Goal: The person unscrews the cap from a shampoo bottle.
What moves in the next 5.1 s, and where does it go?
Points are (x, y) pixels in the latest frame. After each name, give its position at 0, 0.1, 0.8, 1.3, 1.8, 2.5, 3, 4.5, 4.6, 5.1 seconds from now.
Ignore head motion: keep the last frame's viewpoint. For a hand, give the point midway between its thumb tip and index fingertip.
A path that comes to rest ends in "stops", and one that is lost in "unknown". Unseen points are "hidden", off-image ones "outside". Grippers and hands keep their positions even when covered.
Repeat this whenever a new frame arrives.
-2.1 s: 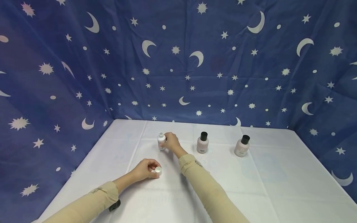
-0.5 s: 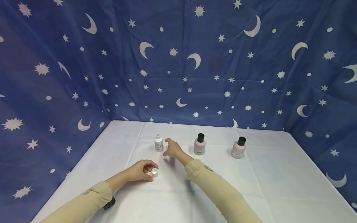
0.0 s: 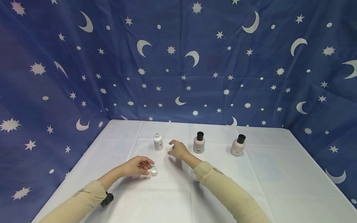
left hand: (151, 169) (151, 168) (165, 158) (177, 154) (186, 149) (196, 140) (198, 134) stops
right hand: (168, 149) (169, 150) (175, 157) (183, 159) (193, 162) (206, 162) (209, 157) (199, 142) stops

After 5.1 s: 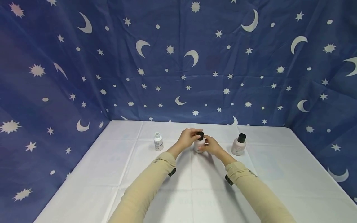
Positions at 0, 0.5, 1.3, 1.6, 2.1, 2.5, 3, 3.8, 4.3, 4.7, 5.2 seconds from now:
pale pink shampoo bottle: (199, 146) (201, 144) (204, 147) (204, 152) (204, 157) (201, 163) (201, 162) (201, 144) (202, 144) (203, 148) (201, 151)
black shampoo bottle cap: (201, 135) (202, 134) (203, 135) (202, 138) (203, 141) (201, 146) (199, 147) (198, 130) (200, 129) (199, 135) (198, 140)
left hand: (201, 133) (202, 131) (203, 133) (203, 136) (202, 138) (203, 144) (201, 146) (201, 131) (204, 128) (200, 127) (198, 138)
right hand: (198, 142) (200, 141) (203, 144) (203, 147) (202, 151) (200, 157) (198, 157) (198, 140) (200, 139) (200, 144) (199, 147)

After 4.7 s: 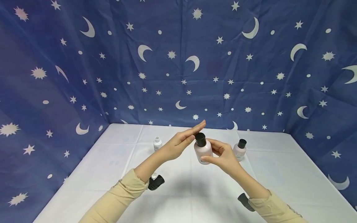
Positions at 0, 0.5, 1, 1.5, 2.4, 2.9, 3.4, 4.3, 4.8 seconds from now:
pale pink shampoo bottle: (204, 152) (201, 156) (201, 152) (200, 152) (204, 160) (202, 162) (202, 162) (202, 161) (202, 158)
left hand: (201, 131) (199, 142) (198, 140) (201, 131) (202, 144) (201, 148) (205, 142) (202, 141) (202, 143)
right hand: (201, 149) (199, 152) (198, 149) (198, 148) (202, 155) (200, 157) (200, 157) (200, 155) (200, 153)

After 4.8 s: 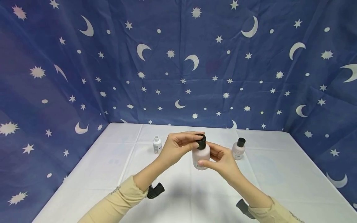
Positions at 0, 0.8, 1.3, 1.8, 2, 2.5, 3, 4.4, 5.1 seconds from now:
left hand: (201, 142) (202, 141) (203, 131) (196, 132) (199, 136) (202, 139) (201, 141) (200, 137) (200, 142)

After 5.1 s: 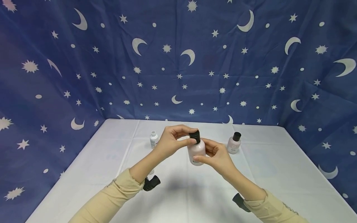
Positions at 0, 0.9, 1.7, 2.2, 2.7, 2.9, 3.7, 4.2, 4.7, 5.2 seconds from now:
left hand: (196, 136) (196, 129) (196, 135) (198, 136) (196, 127) (196, 130) (195, 133) (198, 133) (194, 126) (197, 131)

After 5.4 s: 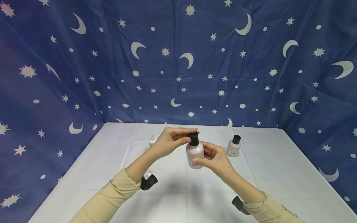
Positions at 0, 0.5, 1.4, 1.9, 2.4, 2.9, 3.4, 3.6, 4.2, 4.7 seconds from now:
pale pink shampoo bottle: (195, 155) (195, 155) (198, 150) (199, 148) (198, 145) (197, 143) (194, 143) stops
black shampoo bottle cap: (194, 139) (191, 135) (183, 137) (182, 142) (185, 152) (190, 166) (192, 173) (192, 173) (195, 174) (196, 175)
left hand: (194, 135) (192, 132) (181, 140) (184, 144) (187, 154) (192, 167) (194, 174) (194, 175) stops
right hand: (193, 151) (193, 151) (195, 147) (197, 144) (195, 142) stops

